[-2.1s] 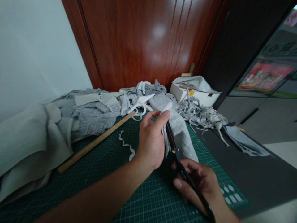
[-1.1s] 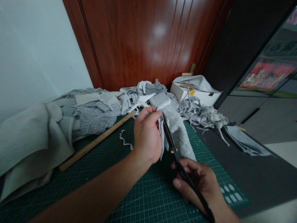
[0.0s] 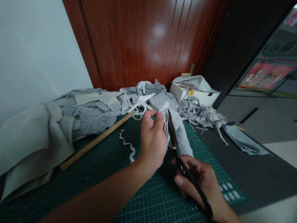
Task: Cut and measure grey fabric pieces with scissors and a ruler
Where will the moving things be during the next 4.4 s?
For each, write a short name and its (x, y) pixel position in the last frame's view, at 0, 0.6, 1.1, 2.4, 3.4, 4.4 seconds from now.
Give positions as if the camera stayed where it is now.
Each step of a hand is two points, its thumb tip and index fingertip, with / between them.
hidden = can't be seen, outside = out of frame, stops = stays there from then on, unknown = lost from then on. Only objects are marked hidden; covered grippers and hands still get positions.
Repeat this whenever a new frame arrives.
black tailor's scissors: (179, 160) (178, 159) (177, 158) (167, 133) stops
grey fabric piece: (178, 129) (178, 130) hidden (166, 114) stops
right hand: (169, 186)/(172, 169) (170, 183)/(170, 168) (172, 176)/(168, 169) (159, 148)/(162, 140) (159, 148)/(163, 142) (161, 143)/(162, 144)

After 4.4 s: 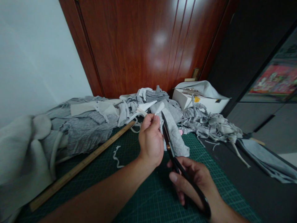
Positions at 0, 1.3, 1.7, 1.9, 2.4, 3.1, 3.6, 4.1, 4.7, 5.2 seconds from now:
grey fabric piece: (172, 130) (166, 135) (160, 139) (161, 139) (161, 140) (164, 140) (164, 140) (163, 141) (171, 129) (174, 130)
left hand: (160, 115)/(160, 121) (167, 116)/(161, 111) (157, 103)/(157, 112) (154, 104)/(156, 113) (152, 106)/(155, 112) (158, 110)/(161, 115) (157, 110)/(161, 114) (157, 110)/(159, 116) (157, 111)/(158, 113) (161, 114)/(161, 117)
right hand: (166, 176)/(167, 170) (162, 181)/(166, 177) (165, 180)/(166, 174) (165, 180)/(167, 173) (164, 196)/(167, 177) (164, 187)/(172, 177) (165, 181)/(169, 178) (163, 183)/(168, 175) (165, 189)/(169, 173) (165, 187)/(170, 172)

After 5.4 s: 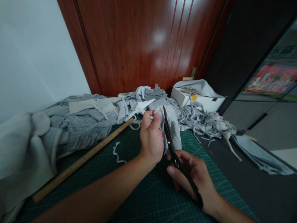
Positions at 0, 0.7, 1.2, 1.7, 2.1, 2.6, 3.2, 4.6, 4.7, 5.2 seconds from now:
black tailor's scissors: (173, 154) (173, 154) (173, 149) (183, 153) (197, 135) (194, 134) (189, 138) (183, 127) (178, 135) (152, 160)
grey fabric piece: (172, 126) (173, 127) (177, 129) (166, 156) (170, 158) (168, 157) (171, 137) (152, 136) (145, 133) (106, 112)
right hand: (162, 176)/(167, 166) (161, 173)/(166, 164) (162, 169)/(167, 162) (184, 184)/(179, 166) (187, 144)/(191, 145) (185, 143)/(192, 149) (189, 133)/(181, 142) (171, 135)/(175, 133) (167, 147)/(171, 141) (144, 204)/(147, 171)

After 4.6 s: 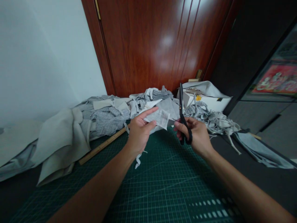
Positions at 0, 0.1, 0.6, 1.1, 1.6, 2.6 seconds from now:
black tailor's scissors: (182, 118) (178, 123) (158, 139) (157, 144) (159, 139) (161, 138)
grey fabric piece: (158, 118) (154, 116) (133, 101) (130, 101) (140, 106) (144, 110)
left hand: (162, 122)/(158, 108) (157, 117)/(151, 103) (145, 108)/(132, 90) (141, 106)/(127, 87) (146, 111)/(138, 94) (155, 118)/(147, 102)
right hand: (172, 123)/(177, 123) (169, 131)/(174, 129) (152, 163)/(154, 147) (150, 169)/(153, 153) (151, 165)/(155, 149) (152, 159)/(157, 147)

